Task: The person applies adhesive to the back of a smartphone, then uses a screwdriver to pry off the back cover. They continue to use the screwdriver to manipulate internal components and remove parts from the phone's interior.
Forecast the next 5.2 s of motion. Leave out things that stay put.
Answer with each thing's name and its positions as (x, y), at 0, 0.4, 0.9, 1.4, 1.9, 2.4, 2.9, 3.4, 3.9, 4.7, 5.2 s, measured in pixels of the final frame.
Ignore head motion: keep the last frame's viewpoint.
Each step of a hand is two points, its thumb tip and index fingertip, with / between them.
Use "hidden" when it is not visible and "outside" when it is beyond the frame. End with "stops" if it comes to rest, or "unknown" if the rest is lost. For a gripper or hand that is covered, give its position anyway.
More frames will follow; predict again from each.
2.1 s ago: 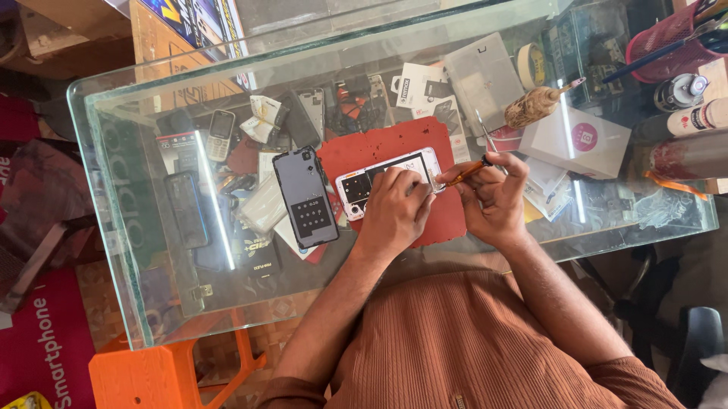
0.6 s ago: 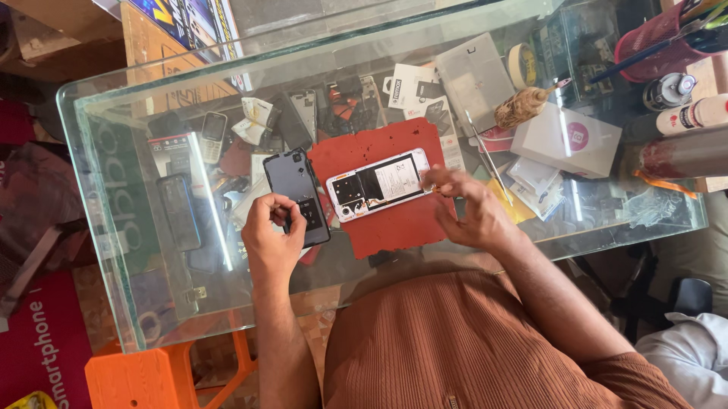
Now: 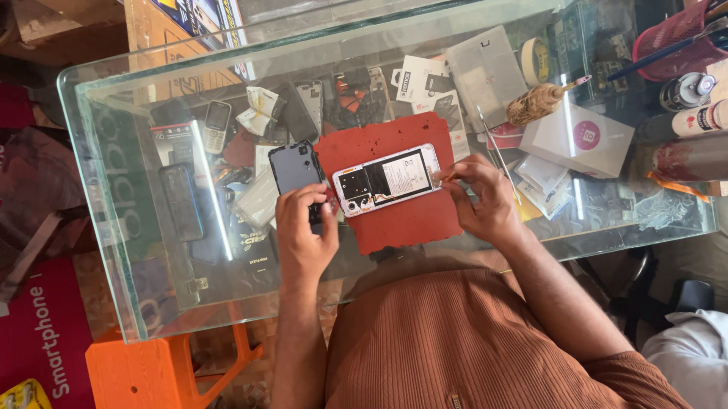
orange precision screwdriver: (447, 178) (449, 179) (450, 176) (450, 178) (468, 168) (466, 157) (445, 167) (440, 173) (444, 160) (440, 168) (451, 161)
left hand: (326, 203)/(319, 197) (324, 205)/(302, 181) (351, 203)/(344, 184) (424, 215)/(424, 193) (445, 196)/(436, 184) (397, 189)/(397, 180) (300, 199)/(296, 192) (297, 201)/(292, 193) (338, 205)/(326, 186) (423, 204)/(427, 178) (426, 204)/(426, 180)
right hand: (446, 181)/(460, 164) (447, 186)/(459, 165) (439, 187)/(459, 158) (452, 188)/(467, 163) (468, 176)/(494, 148) (456, 169)/(490, 143) (441, 176)/(459, 154) (436, 177)/(449, 167) (436, 166)/(454, 145) (438, 176)/(454, 157) (449, 168)/(471, 145)

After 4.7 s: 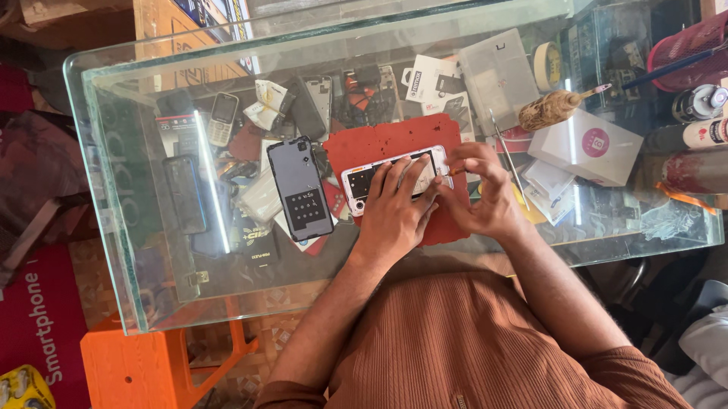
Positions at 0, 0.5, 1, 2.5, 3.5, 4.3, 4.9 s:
orange precision screwdriver: (454, 172) (465, 165) (490, 159) (442, 168) (446, 165) (459, 156) (463, 161)
left hand: (434, 206)/(439, 180) (437, 206)/(438, 182) (444, 185)/(443, 180) (296, 199)/(287, 192) (415, 212)/(421, 188) (415, 213)/(422, 190) (424, 202)/(419, 181)
right hand: (451, 179)/(470, 161) (461, 171)/(487, 149) (483, 171)/(522, 139) (436, 176)/(449, 156) (447, 173)/(458, 147) (438, 167)/(469, 135) (461, 170)/(487, 140)

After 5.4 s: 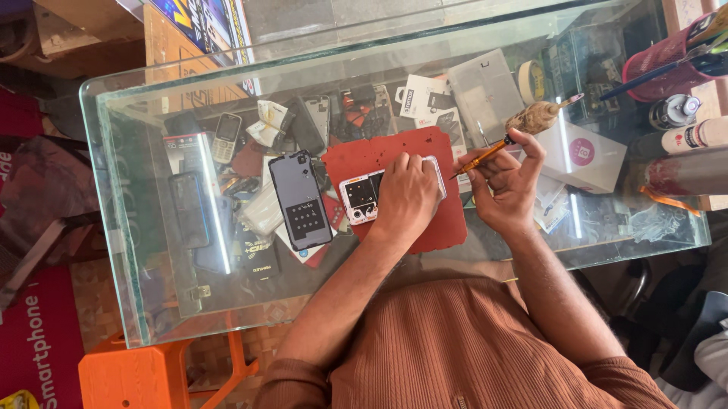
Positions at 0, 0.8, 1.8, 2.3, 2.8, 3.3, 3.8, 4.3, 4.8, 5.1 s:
orange precision screwdriver: (481, 157) (455, 160) (433, 163) (450, 157) (446, 161) (456, 154) (453, 157) (460, 156) (456, 140) (436, 152)
left hand: (428, 183)/(425, 176) (348, 189)/(341, 184) (351, 204)/(342, 190) (414, 211)/(407, 186) (415, 212)/(409, 186) (416, 211)/(411, 187) (414, 210)/(408, 180) (420, 191)/(412, 187) (320, 198)/(316, 190) (293, 215)/(289, 207)
right hand: (471, 170)/(509, 133) (448, 169)/(471, 141) (439, 176)/(444, 158) (437, 165)/(460, 140) (445, 176)/(455, 149) (446, 164)/(472, 133) (450, 166)/(468, 140) (447, 171)/(487, 131) (445, 153)/(473, 124) (432, 157)/(448, 146)

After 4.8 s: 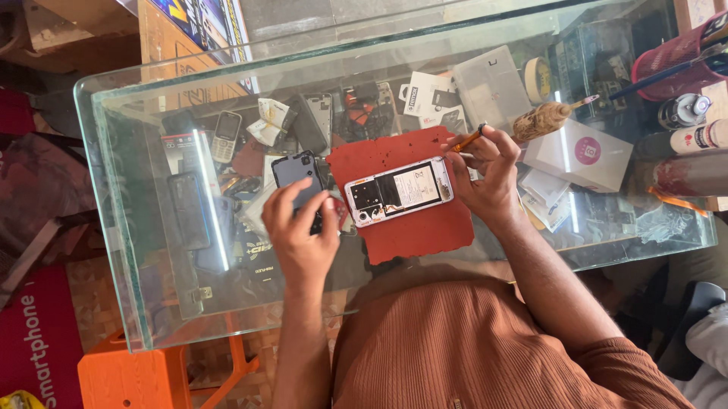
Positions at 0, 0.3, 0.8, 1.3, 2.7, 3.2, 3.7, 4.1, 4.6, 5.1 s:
orange precision screwdriver: (465, 142) (446, 154) (451, 146) (447, 148) (464, 142) (452, 154) (458, 144) (442, 150) stops
left hand: (327, 202)/(323, 194) (300, 219)/(296, 211) (307, 226)/(313, 210) (418, 219)/(407, 187) (429, 210)/(426, 174) (415, 193)/(409, 188) (333, 202)/(319, 207) (314, 210)/(308, 205) (364, 206)/(344, 197) (411, 213)/(401, 182)
right hand: (453, 155)/(484, 127) (440, 160)/(458, 149) (442, 152)/(462, 133) (444, 157)/(458, 138) (460, 153)/(484, 125) (445, 169)/(481, 131) (447, 154)/(473, 127) (432, 153)/(448, 137) (432, 156)/(440, 139) (434, 163)/(439, 141)

